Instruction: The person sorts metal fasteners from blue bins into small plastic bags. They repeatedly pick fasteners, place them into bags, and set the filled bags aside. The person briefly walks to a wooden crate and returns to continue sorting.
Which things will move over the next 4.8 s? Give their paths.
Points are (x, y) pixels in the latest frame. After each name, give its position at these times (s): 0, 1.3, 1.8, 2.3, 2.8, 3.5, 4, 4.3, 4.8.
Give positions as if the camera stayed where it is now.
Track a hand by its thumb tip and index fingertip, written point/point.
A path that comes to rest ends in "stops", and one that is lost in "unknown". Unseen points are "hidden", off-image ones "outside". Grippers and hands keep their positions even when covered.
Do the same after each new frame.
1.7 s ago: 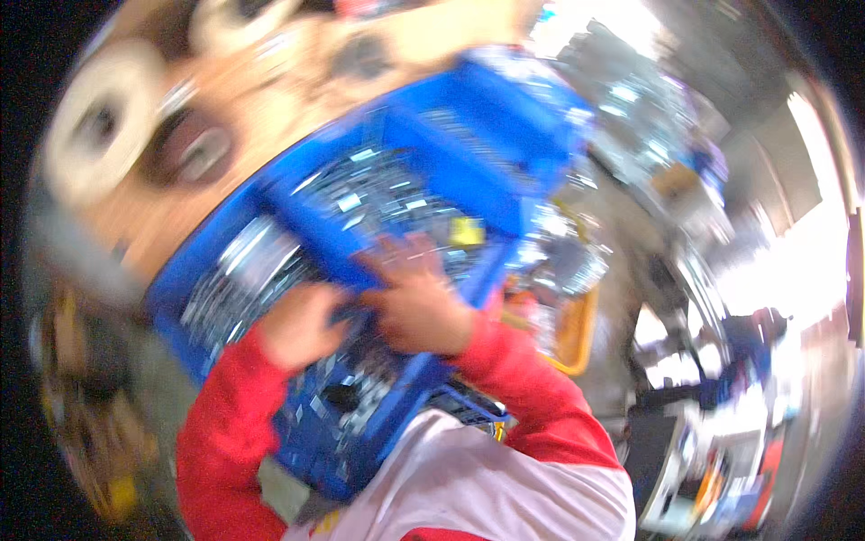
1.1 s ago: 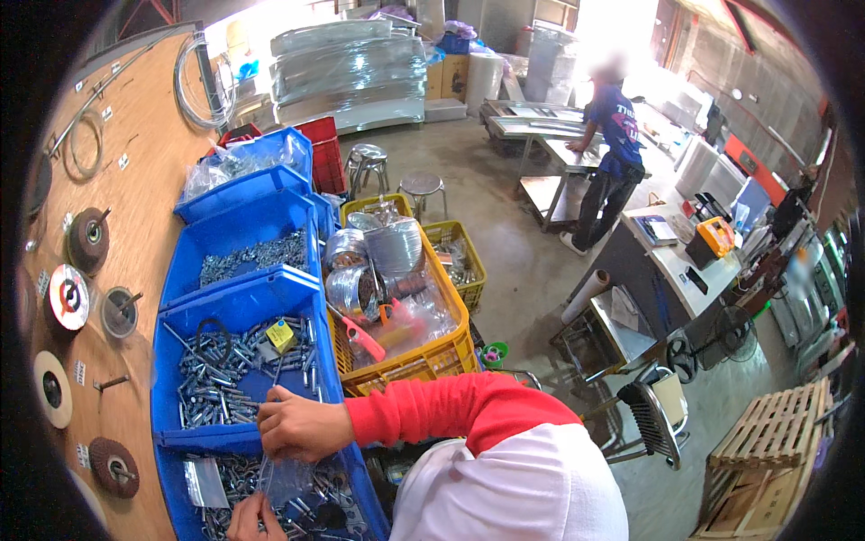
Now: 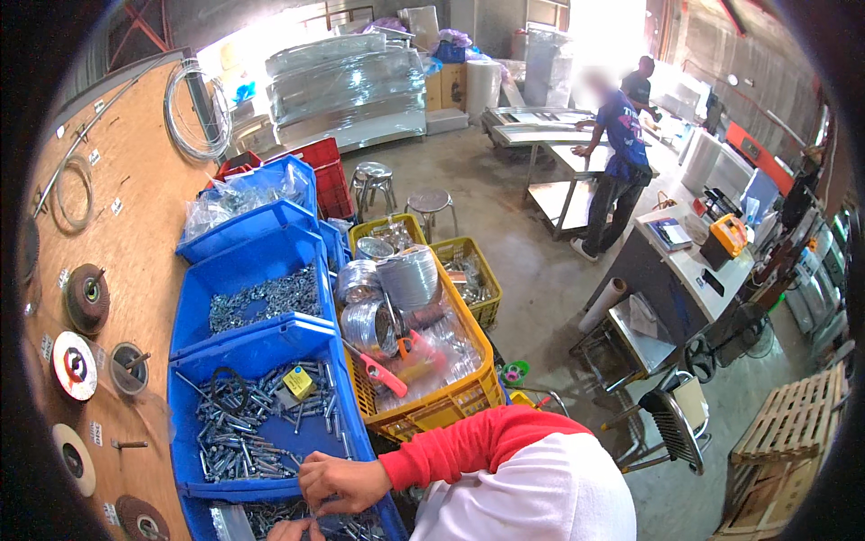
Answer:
small clear plastic bag: (315, 521) (326, 530) (330, 531) (334, 526) (155, 270) hidden hidden hidden hidden
small clear plastic bag: hidden hidden hidden hidden hidden (233, 520) (249, 528) outside (272, 533)
left hand: (313, 526)/(312, 523) (312, 533)/(310, 532) (312, 533)/(308, 537) outside outside (259, 533)/(253, 531) (242, 533)/outside outside outside
right hand: (327, 521)/(326, 514) (327, 521)/(325, 515) (327, 520)/(321, 512) (322, 508)/(319, 504) (172, 317)/(164, 295) outside outside/(240, 505) (277, 515)/(278, 505) (303, 531)/(303, 508)

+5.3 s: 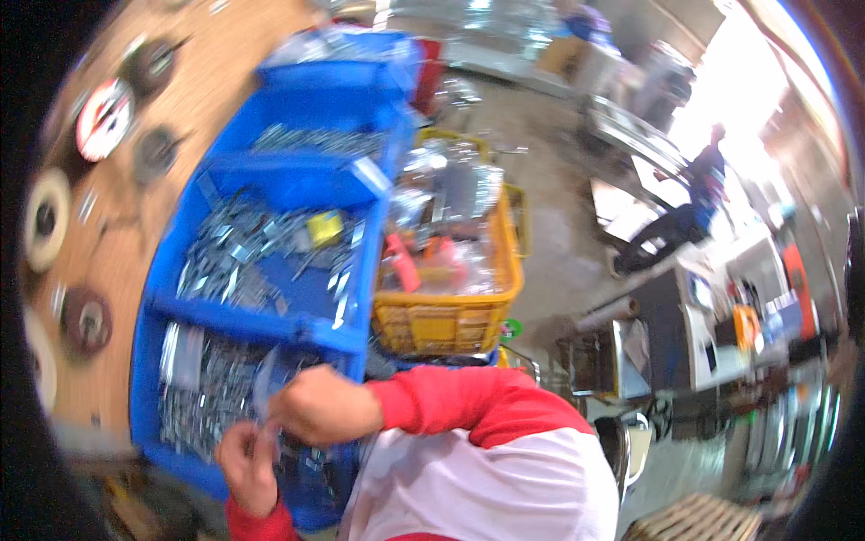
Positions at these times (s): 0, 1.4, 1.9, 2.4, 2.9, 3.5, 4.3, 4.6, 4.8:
small clear plastic bag: (277, 384) (186, 374) hidden hidden hidden hidden hidden hidden hidden
left hand: (257, 429)/(256, 438) (196, 414)/(183, 386) (176, 347)/(172, 327) (163, 305)/(158, 298) (196, 348)/(190, 318) (223, 387)/(218, 360) (243, 397)/(245, 376) (217, 382)/(221, 361) (223, 385)/(225, 359)
right hand: (286, 425)/(295, 418) (283, 410)/(278, 409) (236, 402)/(235, 393) (216, 369)/(224, 359) (225, 371)/(240, 359) (226, 418)/(228, 405) (242, 403)/(247, 393) (246, 402)/(242, 392) (246, 403)/(239, 396)

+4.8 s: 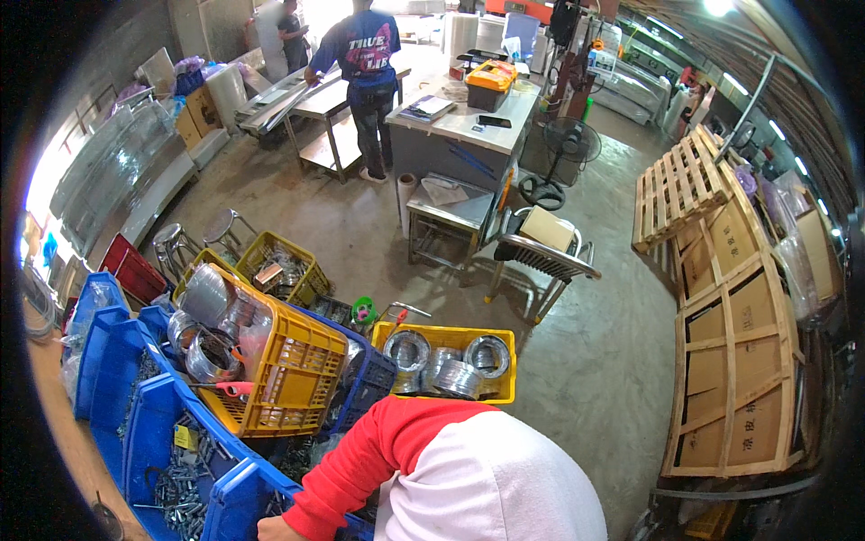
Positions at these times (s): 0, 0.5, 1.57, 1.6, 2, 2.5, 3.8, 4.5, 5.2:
small clear plastic bag: hidden hidden hidden hidden (539, 372) (619, 259) (601, 137) (625, 122) (641, 113)
dark pack of batteries: hidden hidden hidden hidden hidden hidden hidden (716, 115) (735, 162)
left hand: outside outside (507, 449)/(524, 432) (513, 441)/(530, 424) (533, 377)/(539, 375) (610, 261)/(614, 260) (599, 139)/(601, 139) (622, 131)/(619, 133) (642, 111)/(639, 114)
right hand: outside outside (541, 454)/(542, 443) (557, 440)/(558, 429) (640, 346)/(641, 343) (670, 251)/(670, 252) (669, 136)/(669, 138) (694, 116)/(696, 116) (737, 167)/(742, 169)

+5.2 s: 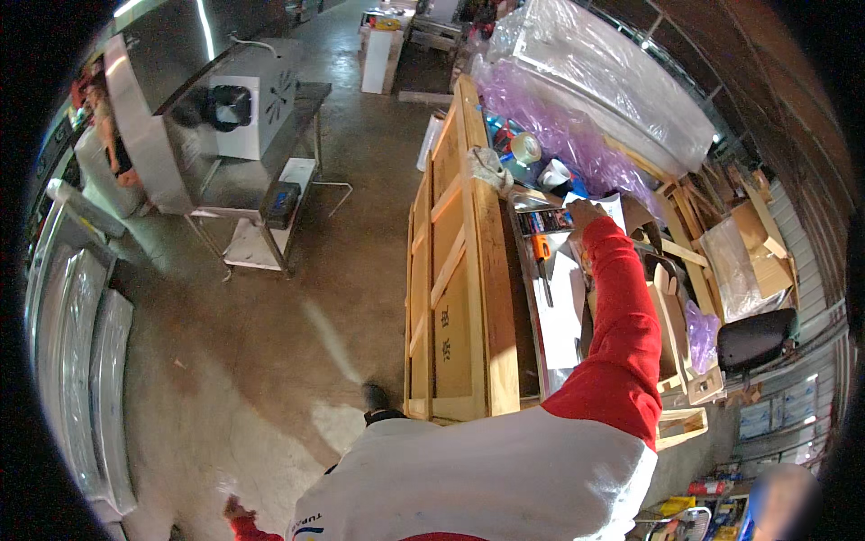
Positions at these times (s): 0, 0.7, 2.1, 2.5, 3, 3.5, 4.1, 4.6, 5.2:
small clear plastic bag: (230, 488) (253, 464) (264, 477) (291, 465) (328, 447) (497, 504) (654, 524) (692, 498) (727, 473)
left hand: (229, 492)/(227, 486) (256, 466)/(252, 458) (275, 477)/(273, 467) (271, 470)/(275, 460) (338, 459)/(346, 451) (494, 505)/(501, 498) (641, 522)/(645, 524) (693, 498)/(694, 496) (727, 470)/(727, 472)
right hand: (573, 240)/(570, 212) (568, 250)/(549, 214) (564, 231)/(559, 196) (511, 439)/(518, 423) outside outside (657, 532)/(658, 529) (693, 500)/(692, 500) (724, 476)/(724, 475)

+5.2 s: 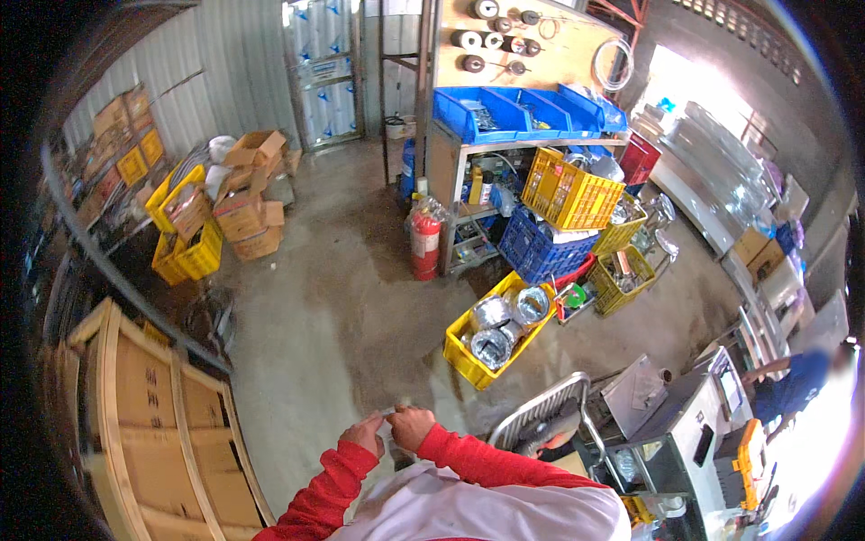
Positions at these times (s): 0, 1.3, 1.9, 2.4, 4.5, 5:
small clear plastic bag: (385, 415) (492, 104) (491, 120) (492, 121) (479, 123) (479, 125)
left hand: (376, 438)/(383, 417) (481, 99)/(495, 103) (482, 116)/(491, 119) (483, 118)/(492, 121) (475, 119)/(478, 118) (470, 122)/(473, 123)
right hand: (398, 429)/(394, 423) (521, 84)/(522, 76) (542, 92)/(543, 92) (505, 139)/(508, 135) (567, 124)/(570, 127) (555, 150)/(557, 152)

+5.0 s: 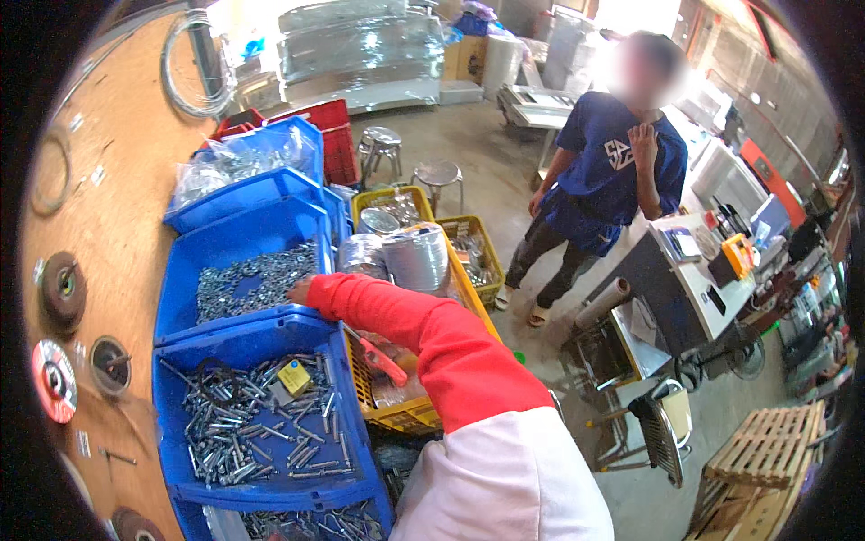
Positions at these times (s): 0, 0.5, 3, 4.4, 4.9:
small clear plastic bag: outside (303, 539) (305, 540) (270, 535) hidden
left hand: outside/(279, 536) outside/(282, 532) outside/(289, 535) (300, 540)/(284, 525) (300, 531)/(282, 511)
right hand: (293, 314)/(292, 308) (280, 300)/(286, 296) (280, 293)/(284, 291) (272, 536)/(270, 522) (270, 537)/(256, 518)

